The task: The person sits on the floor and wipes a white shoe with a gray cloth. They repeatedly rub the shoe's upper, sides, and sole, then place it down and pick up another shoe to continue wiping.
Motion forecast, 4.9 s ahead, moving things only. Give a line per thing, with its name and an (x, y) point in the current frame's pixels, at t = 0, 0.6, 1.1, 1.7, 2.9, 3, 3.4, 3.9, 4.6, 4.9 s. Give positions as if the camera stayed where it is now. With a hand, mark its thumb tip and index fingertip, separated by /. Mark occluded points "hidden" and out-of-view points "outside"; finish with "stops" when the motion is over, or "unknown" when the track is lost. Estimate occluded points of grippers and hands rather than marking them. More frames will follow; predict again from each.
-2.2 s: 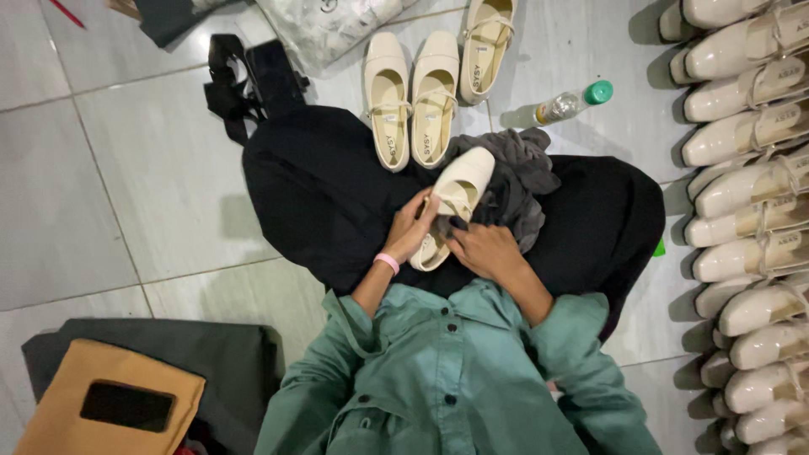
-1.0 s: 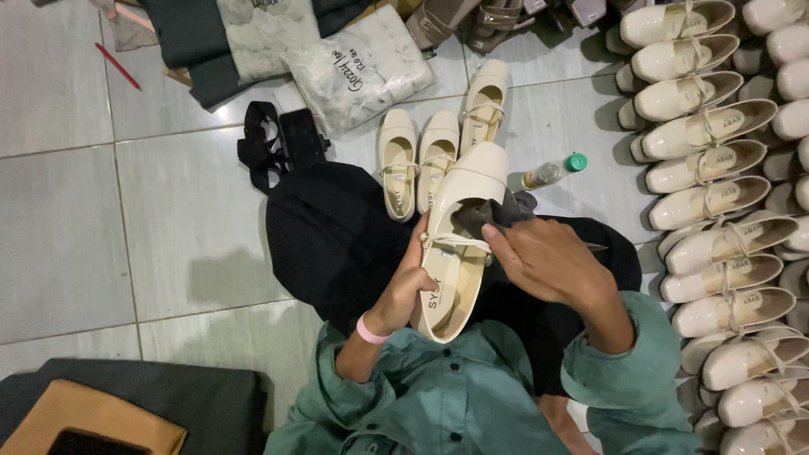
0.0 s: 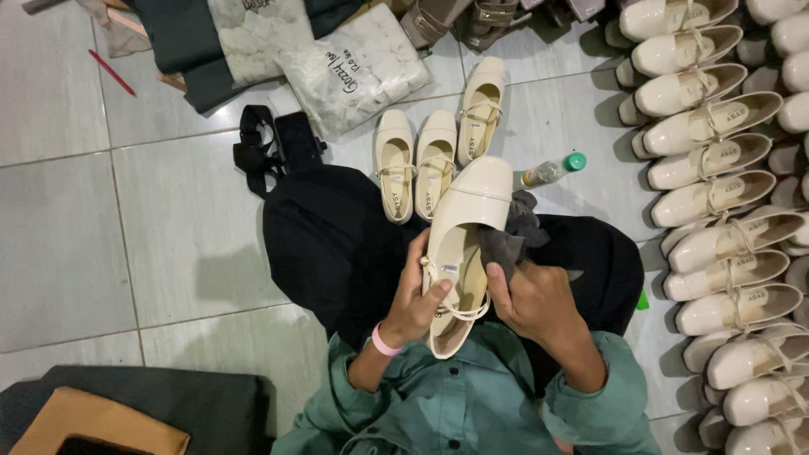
cream Mary Jane shoe: (464, 253) (471, 257) (474, 259) (473, 261) (467, 248) (459, 249) (459, 251) (467, 266) (468, 277) (466, 274)
gray cloth: (516, 234) (521, 233) (528, 225) (528, 228) (519, 225) (515, 227) (552, 221) (546, 222) (564, 222) (560, 224)
small clear bottle with green cap: (551, 171) (551, 171) (551, 171) (551, 171) (551, 171) (551, 171) (551, 171) (551, 171) (650, 181) (613, 173)
left hand: (451, 279)/(437, 228) (449, 285)/(443, 227) (450, 289)/(443, 230) (451, 291)/(444, 232) (443, 282)/(438, 223) (441, 277)/(434, 219) (434, 291)/(432, 222) (438, 307)/(443, 235) (437, 314)/(447, 246) (438, 318)/(436, 249)
right hand: (490, 267)/(499, 272) (484, 291)/(503, 286) (489, 275)/(504, 269) (488, 279)/(496, 276) (478, 277)/(488, 272) (478, 279)/(489, 276) (570, 182)/(607, 164) (542, 166)/(564, 162) (643, 203)/(656, 185) (639, 190)/(627, 196)

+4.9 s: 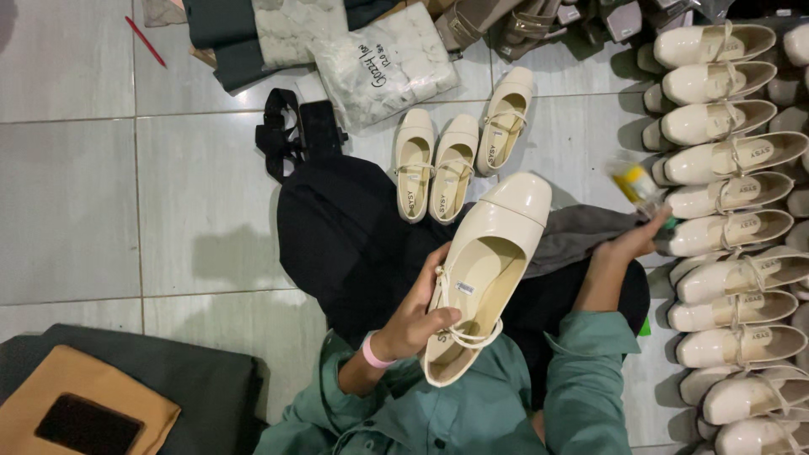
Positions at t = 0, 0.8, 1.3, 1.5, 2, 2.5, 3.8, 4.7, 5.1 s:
cream Mary Jane shoe: (484, 276) (456, 255) (451, 260) (452, 256) (453, 263) (454, 260) (456, 257) (456, 263) (481, 260)
gray cloth: (578, 236) (520, 245) (516, 249) (518, 245) (518, 252) (520, 247) (526, 243) (527, 245) (567, 244)
small clear bottle with green cap: (641, 191) (587, 180) stops
left hand: (452, 316)/(456, 247) (439, 264)/(443, 232) (435, 262)/(440, 233) (435, 265)/(440, 235) (436, 264)/(441, 236) (438, 263)/(442, 235) (440, 262)/(444, 231) (443, 263)/(442, 234) (459, 270)/(457, 234)
right hand: (664, 211)/(651, 215) (476, 297)/(465, 275) (472, 283)/(464, 273) (474, 289)/(464, 276) (473, 291)/(467, 277) (474, 284)/(467, 273) (478, 275)/(473, 269) (511, 259)/(510, 256) (628, 218)/(642, 230)

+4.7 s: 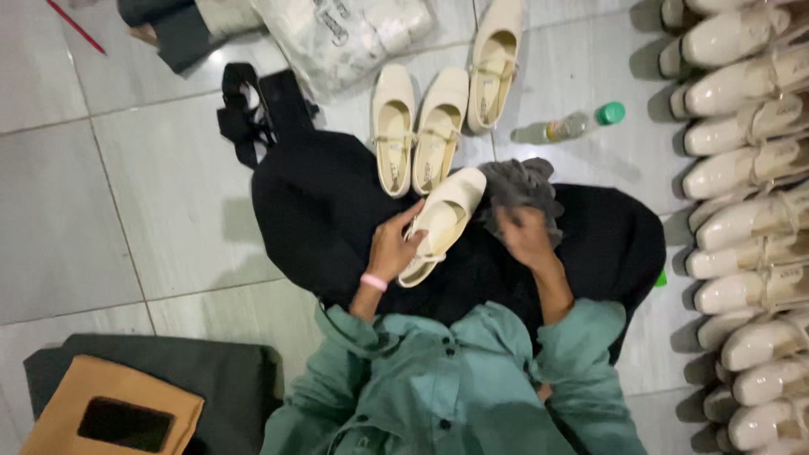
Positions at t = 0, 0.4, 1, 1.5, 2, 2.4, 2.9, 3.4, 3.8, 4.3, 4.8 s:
cream Mary Jane shoe: (441, 224) (462, 224) (456, 252) (452, 245) (439, 231) (424, 225) (416, 230) (433, 232) (430, 234) (434, 232) (453, 233)
gray cloth: (520, 193) (564, 188) (550, 185) (551, 181) (554, 178) (541, 184) (525, 199) (508, 217) (502, 227) (502, 218) (510, 231)
small clear bottle with green cap: (582, 123) (582, 123) (582, 123) (609, 110) (660, 120) (619, 122) (585, 131) stops
left hand: (427, 225)/(423, 193) (439, 237)/(433, 198) (385, 254)/(444, 232) (407, 241)/(458, 221) (387, 244)/(423, 198) (371, 245)/(407, 193) (362, 259)/(404, 192) (394, 265)/(420, 196) (385, 251)/(421, 196) (403, 293)/(421, 205) (448, 336)/(436, 225)
right hand: (502, 210)/(501, 207) (633, 153)/(649, 164) (585, 110)/(630, 96) (639, 101)/(674, 105) (693, 127)/(671, 107) (660, 107)/(686, 121) (590, 192)/(597, 176) (480, 298)/(488, 288) (478, 309)/(497, 302) (489, 301)/(505, 291) (496, 297)/(521, 292)

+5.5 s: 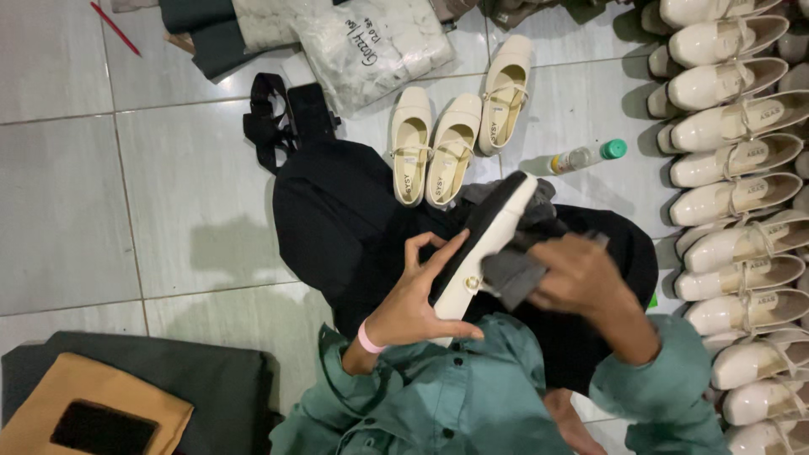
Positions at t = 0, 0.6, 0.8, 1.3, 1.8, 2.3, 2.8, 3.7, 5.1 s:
cream Mary Jane shoe: (480, 253) (474, 260) (478, 259) (478, 255) (469, 270) (473, 263) (474, 257) (476, 257) (455, 295)
gray cloth: (525, 246) (532, 216) (525, 226) (531, 216) (517, 223) (517, 222) (518, 221) (519, 222) (529, 209)
left hand: (480, 346)/(466, 233) (464, 332)/(462, 234) (462, 329)/(464, 231) (461, 318)/(461, 234) (473, 310)/(453, 245) (457, 298)/(466, 246) (455, 294)/(465, 245) (457, 296)/(465, 245) (451, 316)/(447, 240)
right hand: (523, 285)/(543, 276) (535, 251)/(550, 247) (513, 262)/(533, 258) (537, 248)/(556, 251) (505, 277)/(526, 273) (530, 276)/(537, 273) (529, 279)/(542, 279) (517, 288)/(523, 288) (518, 251)/(538, 252)

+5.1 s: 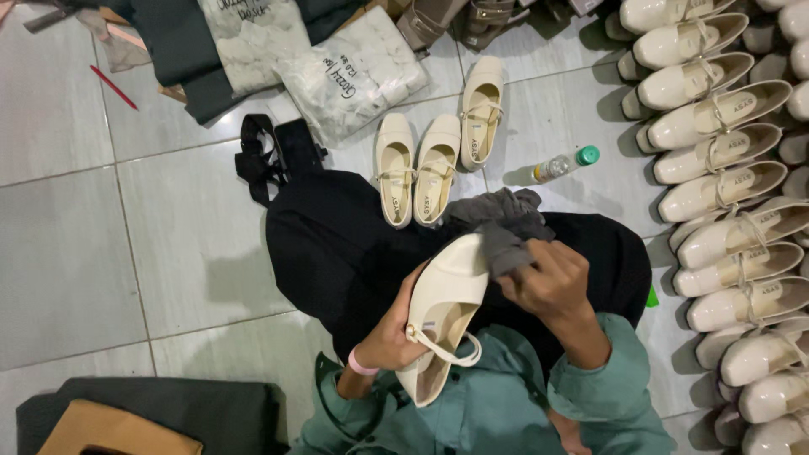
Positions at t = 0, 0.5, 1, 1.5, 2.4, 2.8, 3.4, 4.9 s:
cream Mary Jane shoe: (444, 316) (445, 311) (441, 257) (434, 260) (434, 262) (433, 265) (433, 276) (412, 241)
gray cloth: (504, 227) (505, 220) (496, 226) (489, 224) (488, 232) (487, 233) (498, 227) (480, 248)
left hand: (441, 337)/(432, 264) (437, 316)/(440, 261) (443, 305)/(423, 221) (445, 266)/(421, 214) (441, 254)/(422, 190) (450, 275)/(425, 207) (405, 233)/(434, 192) (411, 207)/(372, 165)
right hand: (499, 269)/(518, 267) (495, 252)/(506, 239) (450, 254)/(466, 234) (468, 276)/(470, 267) (461, 266)/(468, 270) (465, 280)/(474, 275) (498, 264)/(492, 252) (456, 335)/(460, 322)

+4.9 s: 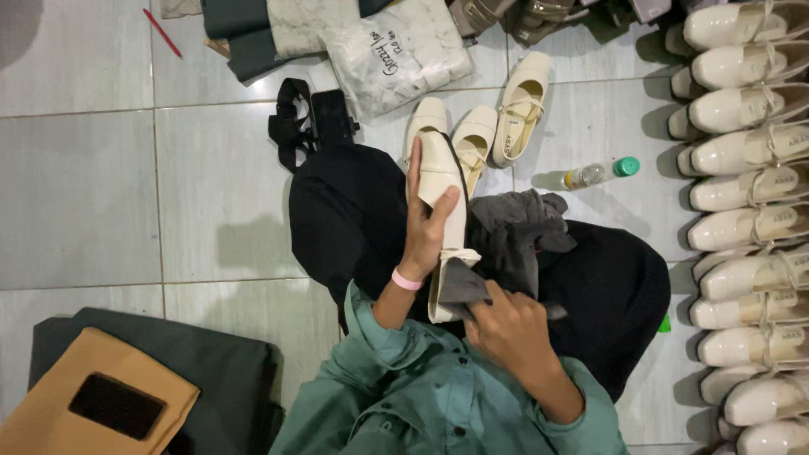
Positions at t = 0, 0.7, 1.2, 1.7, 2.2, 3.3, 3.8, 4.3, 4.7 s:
cream Mary Jane shoe: (446, 225) (415, 214) (406, 207) (410, 211) (402, 217) (448, 234) (439, 228) (441, 231) (423, 216)
left hand: (451, 190)/(417, 142) (393, 176)/(358, 137) (384, 165)/(356, 128) (368, 165)/(348, 147) (345, 169)/(391, 174) (417, 195)/(447, 203) (408, 193)/(433, 198) (413, 196)/(459, 207) (384, 191)/(357, 182)
right hand: (474, 326)/(481, 314) (468, 339)/(478, 335) (481, 335)/(492, 330) (474, 314)/(487, 315) (477, 301)/(492, 304) (486, 286)/(496, 283) (474, 297)/(498, 299) (452, 307)/(472, 284) (482, 286)/(492, 280)

